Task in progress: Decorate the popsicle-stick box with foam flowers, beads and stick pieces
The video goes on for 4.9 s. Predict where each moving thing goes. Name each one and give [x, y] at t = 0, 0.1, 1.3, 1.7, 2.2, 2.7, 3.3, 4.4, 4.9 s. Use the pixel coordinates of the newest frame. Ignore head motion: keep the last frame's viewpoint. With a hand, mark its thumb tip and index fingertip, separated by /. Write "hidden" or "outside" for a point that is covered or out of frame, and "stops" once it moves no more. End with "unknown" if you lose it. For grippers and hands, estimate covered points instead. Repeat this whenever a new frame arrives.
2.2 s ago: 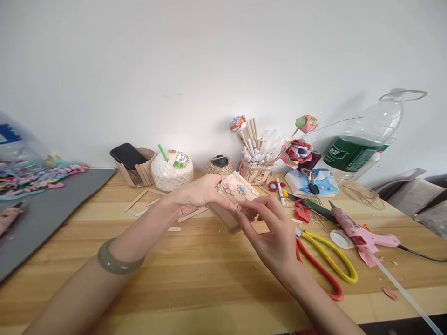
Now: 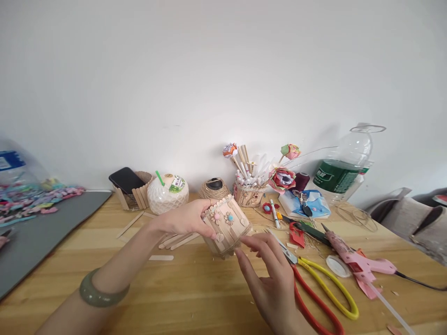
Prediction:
decorated popsicle-stick box: [226, 225] [225, 223] [219, 227] [219, 227] [216, 221] [213, 220] [228, 224] [291, 246] [308, 243]
pink hot glue gun: [353, 259] [353, 259] [353, 259] [353, 259] [353, 259] [353, 259] [354, 262] [389, 248] [429, 278]
small half-round stick piece: [220, 236] [220, 236] [223, 234] [222, 233] [233, 255] [248, 291] [250, 302] stops
left hand: [221, 241]/[231, 215] [222, 239]/[231, 215] [219, 237]/[232, 220] [218, 236]/[232, 219] [212, 228]/[224, 214] [211, 224]/[220, 210] [225, 231]/[232, 214] [282, 257]/[274, 244] [302, 252]/[295, 242]
right hand: [241, 249]/[239, 241] [234, 246]/[231, 236] [223, 237]/[218, 231] [226, 237]/[224, 237] [238, 252]/[237, 257] [250, 292]/[246, 295] [379, 275]/[358, 255] [392, 256]/[388, 247] [437, 300]/[368, 271]

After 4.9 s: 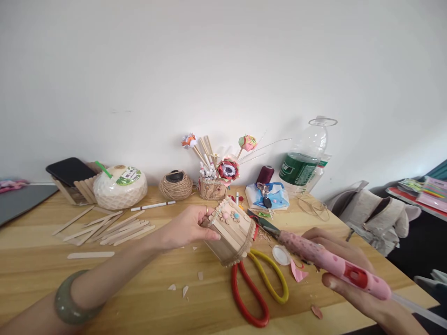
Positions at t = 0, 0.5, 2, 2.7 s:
decorated popsicle-stick box: [231, 232] [247, 226] [207, 216] [199, 220]
pink hot glue gun: [328, 261] [311, 259] [302, 238] [293, 226]
left hand: [226, 240]/[228, 231] [244, 237]/[248, 228] [205, 242]/[220, 233] [310, 283]/[314, 309]
right hand: [327, 281]/[291, 256] [306, 281]/[298, 271] [297, 241]/[294, 236] [290, 232]/[293, 228]

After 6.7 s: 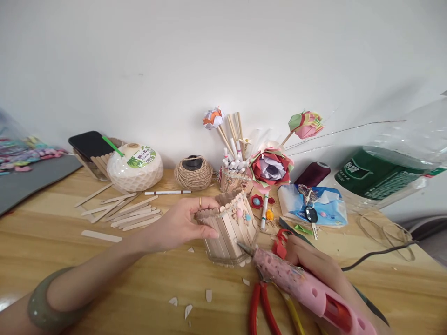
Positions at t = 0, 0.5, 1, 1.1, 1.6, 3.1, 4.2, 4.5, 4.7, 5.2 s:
decorated popsicle-stick box: [229, 229] [229, 229] [230, 230] [229, 227] [214, 229] [177, 225] stops
pink hot glue gun: [307, 289] [309, 290] [310, 291] [308, 297] [358, 285] [382, 315] stops
left hand: [223, 235]/[221, 222] [221, 235]/[219, 221] [222, 236]/[220, 220] [220, 234]/[219, 218] [204, 237]/[208, 219] [172, 238]/[183, 218] [168, 241]/[180, 220] [169, 239]/[181, 218] [169, 239]/[182, 216] [168, 238]/[178, 223]

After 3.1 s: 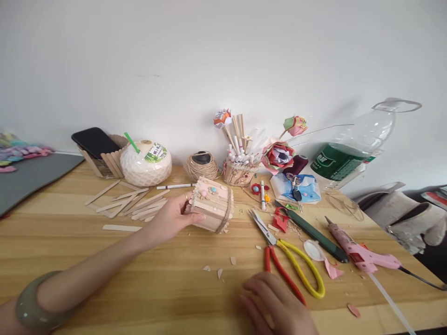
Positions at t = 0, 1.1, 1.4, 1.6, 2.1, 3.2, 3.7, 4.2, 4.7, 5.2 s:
small half-round stick piece: [220, 274] hidden hidden hidden [220, 272] [218, 225] stops
left hand: [208, 216]/[210, 202] [203, 219]/[208, 204] [203, 218]/[207, 202] [203, 218]/[208, 201] [203, 217]/[205, 207] [206, 227]/[212, 213] [205, 227]/[211, 213] [205, 226]/[211, 212] stops

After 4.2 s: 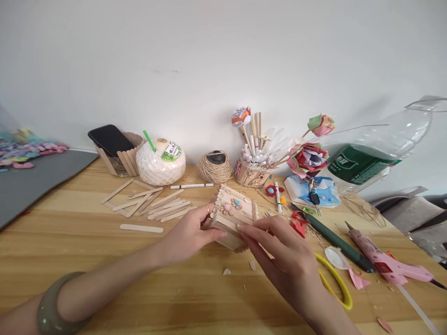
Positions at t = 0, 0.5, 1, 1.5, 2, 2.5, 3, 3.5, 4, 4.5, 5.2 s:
right hand: [250, 236]/[241, 232] [250, 238]/[240, 231] [252, 240]/[240, 235] [254, 240]/[241, 233] [255, 238]/[244, 232] [252, 245]/[241, 237] [253, 245]/[242, 235] [254, 248]/[245, 235] [254, 247]/[243, 234] [255, 243]/[247, 233] [255, 243]/[241, 235]

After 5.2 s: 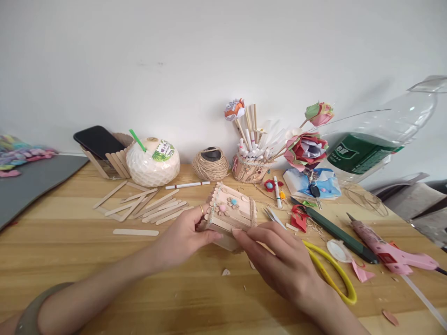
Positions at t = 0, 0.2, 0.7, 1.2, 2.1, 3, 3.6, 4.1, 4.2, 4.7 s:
decorated popsicle-stick box: [230, 216] [231, 216] [229, 216] [230, 217] [229, 217] [220, 211] [223, 217] [227, 231] [227, 232] [227, 221]
small half-round stick piece: [234, 231] [236, 229] [231, 235] [232, 235] [230, 240] [224, 219] [224, 225] hidden hidden hidden
small rounded stick tip piece: [226, 272] [226, 272] [226, 272] [226, 272] [226, 272] [239, 269] [250, 266] [229, 242] [229, 241] [232, 236]
left hand: [226, 235]/[230, 219] [226, 234]/[231, 216] [234, 237]/[230, 213] [232, 232]/[232, 217] [231, 233]/[233, 222] [220, 215]/[220, 203] [221, 217]/[223, 209] [229, 235]/[235, 221] [229, 235]/[235, 221] [230, 231]/[239, 213]
right hand: [252, 244]/[237, 235] [255, 236]/[244, 229] [242, 241]/[235, 238] [246, 241]/[239, 238] [239, 239]/[236, 247] [229, 271]/[224, 280] [250, 257]/[251, 268] [240, 238]/[232, 245] [241, 238]/[233, 245] [242, 240]/[240, 243]

